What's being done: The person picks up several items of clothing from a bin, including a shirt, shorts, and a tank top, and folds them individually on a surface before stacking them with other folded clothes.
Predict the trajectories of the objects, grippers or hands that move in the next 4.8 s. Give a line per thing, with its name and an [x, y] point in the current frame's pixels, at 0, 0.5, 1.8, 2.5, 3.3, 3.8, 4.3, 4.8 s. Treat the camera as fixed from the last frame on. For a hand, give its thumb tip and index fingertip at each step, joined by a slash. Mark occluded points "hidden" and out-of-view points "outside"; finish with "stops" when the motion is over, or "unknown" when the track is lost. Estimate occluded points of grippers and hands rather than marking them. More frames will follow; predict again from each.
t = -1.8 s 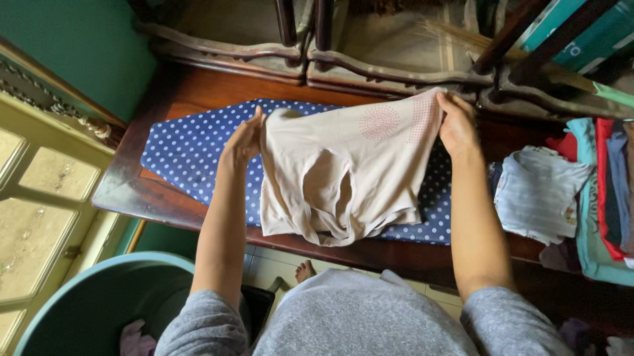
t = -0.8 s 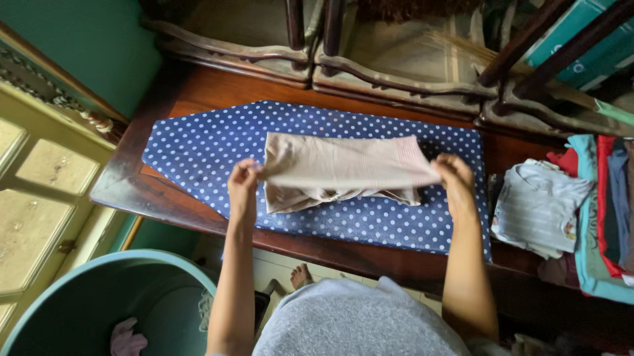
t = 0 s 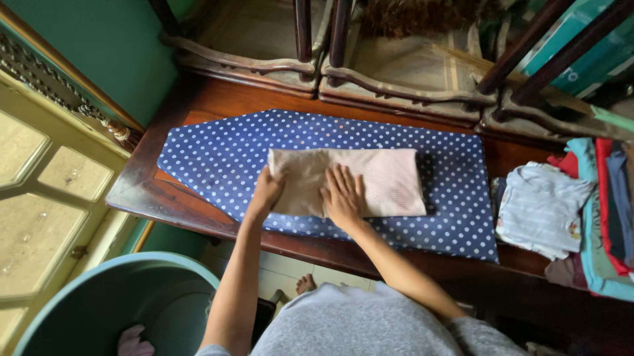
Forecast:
beige shirt with pink dots: [347, 182] [352, 183] [505, 217] [538, 187] stops
olive green shorts: [222, 313] [222, 313] [222, 313] [222, 313] [222, 313] [222, 313] [222, 313] [234, 298]
left hand: [285, 172]/[281, 169] [364, 191]/[371, 180] [480, 201]/[480, 194] [503, 202]/[496, 174] [361, 274]/[364, 261] outside/[190, 348] [150, 340]/[145, 331] [162, 343]/[155, 334]
right hand: [322, 188]/[330, 167] [383, 179]/[377, 171] [544, 205]/[564, 185] [548, 200]/[573, 182] [425, 256]/[416, 248] [278, 322]/[271, 315] [216, 295]/[218, 282] [226, 311]/[227, 301]

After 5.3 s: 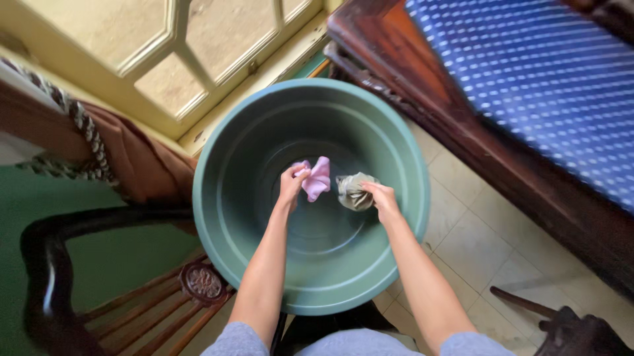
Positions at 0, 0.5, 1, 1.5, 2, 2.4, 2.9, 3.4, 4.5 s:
olive green shorts: [356, 191] [457, 170] [590, 120] [548, 139] [631, 137] [632, 128] outside outside outside
pink tank top: [316, 178] [408, 152] [532, 70] [538, 68] stops
left hand: [308, 173]/[306, 167] [393, 130]/[398, 114] [523, 94]/[493, 57] [527, 118]/[520, 98] [589, 109]/[589, 116] [621, 88]/outside [627, 82]/outside [596, 105]/[585, 95] outside/[622, 65]
right hand: [365, 188]/[362, 185] [497, 185]/[491, 174] [631, 142]/[628, 128] [564, 123]/[578, 114] outside outside outside outside outside

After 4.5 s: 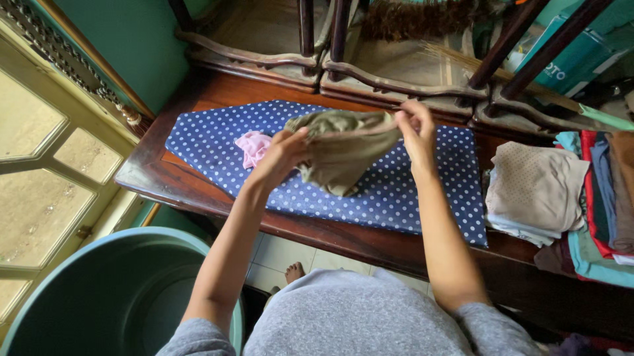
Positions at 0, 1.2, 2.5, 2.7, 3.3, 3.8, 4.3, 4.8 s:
olive green shorts: [340, 148] [367, 125] [347, 169] [344, 173] [338, 174] [356, 131] [351, 163] [367, 154]
left hand: [304, 127]/[308, 135] [314, 111]/[313, 99] [305, 168]/[301, 166] [316, 158]/[301, 153] [321, 162]/[301, 154] [321, 125]/[320, 125] [333, 159]/[313, 144] [339, 126]/[341, 125]
right hand: [396, 112]/[402, 103] [407, 103]/[413, 93] [323, 202]/[321, 198] [305, 221]/[315, 197] [365, 166]/[379, 174] [394, 127]/[397, 118] [379, 160]/[390, 142] [372, 158]/[377, 150]

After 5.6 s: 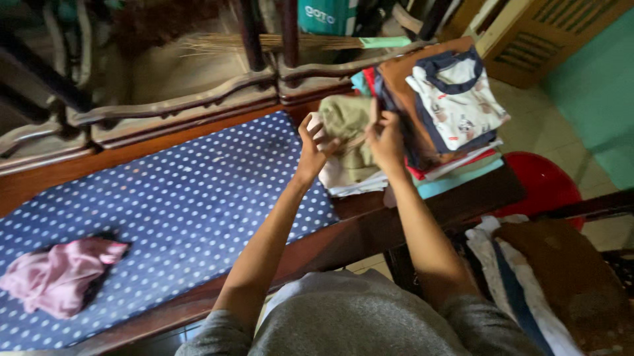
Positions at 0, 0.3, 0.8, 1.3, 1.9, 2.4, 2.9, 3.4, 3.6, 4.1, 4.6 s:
olive green shorts: [350, 133] [347, 134] [367, 128] stops
pink tank top: [61, 275] [61, 275] [61, 275] [61, 275] [136, 234] [158, 202] [180, 211] [152, 163] [175, 158] [195, 194] [193, 204]
left hand: [337, 142]/[311, 114] [342, 146]/[331, 123] [298, 156]/[296, 144] [165, 231]/[154, 222] [100, 235]/[113, 239] [45, 238]/[58, 234] [81, 233]/[72, 211] [73, 190]/[68, 171] [115, 201]/[114, 188] [142, 244]/[138, 237] [149, 231]/[147, 216]
right hand: [367, 125]/[385, 110] [345, 138]/[348, 115] [317, 146]/[320, 132] [211, 204]/[207, 200] [137, 278]/[128, 254] [202, 183]/[195, 182] [199, 191]/[204, 187] [181, 146]/[179, 137] [217, 165]/[209, 151] [238, 199]/[236, 191] [193, 209]/[180, 194]

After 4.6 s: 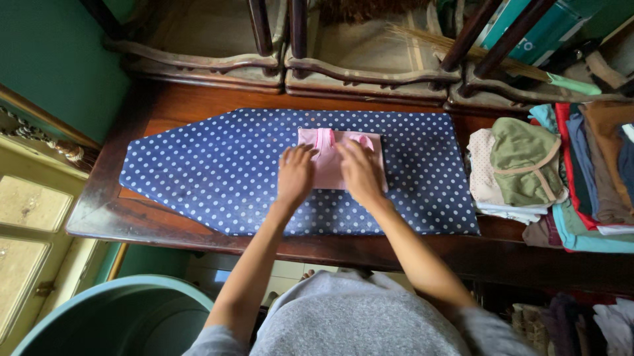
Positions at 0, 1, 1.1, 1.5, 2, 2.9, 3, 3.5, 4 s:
pink tank top: [339, 158] [361, 146] [364, 149] [363, 147] [375, 161] [554, 137] [546, 141] [566, 162] [580, 178]
left hand: [311, 164]/[315, 152] [379, 183]/[373, 151] [382, 200]/[379, 162] [362, 196]/[370, 184] [354, 166]/[356, 159] [523, 165]/[530, 141] [521, 169]/[527, 144] [482, 179]/[478, 153] [381, 245]/[373, 218]
right hand: [349, 162]/[345, 145] [399, 157]/[403, 148] [404, 153]/[414, 141] [359, 154]/[364, 134] [385, 168]/[391, 165] [537, 160]/[552, 140] [532, 167]/[546, 147] [543, 176]/[563, 156] [433, 247]/[429, 213]

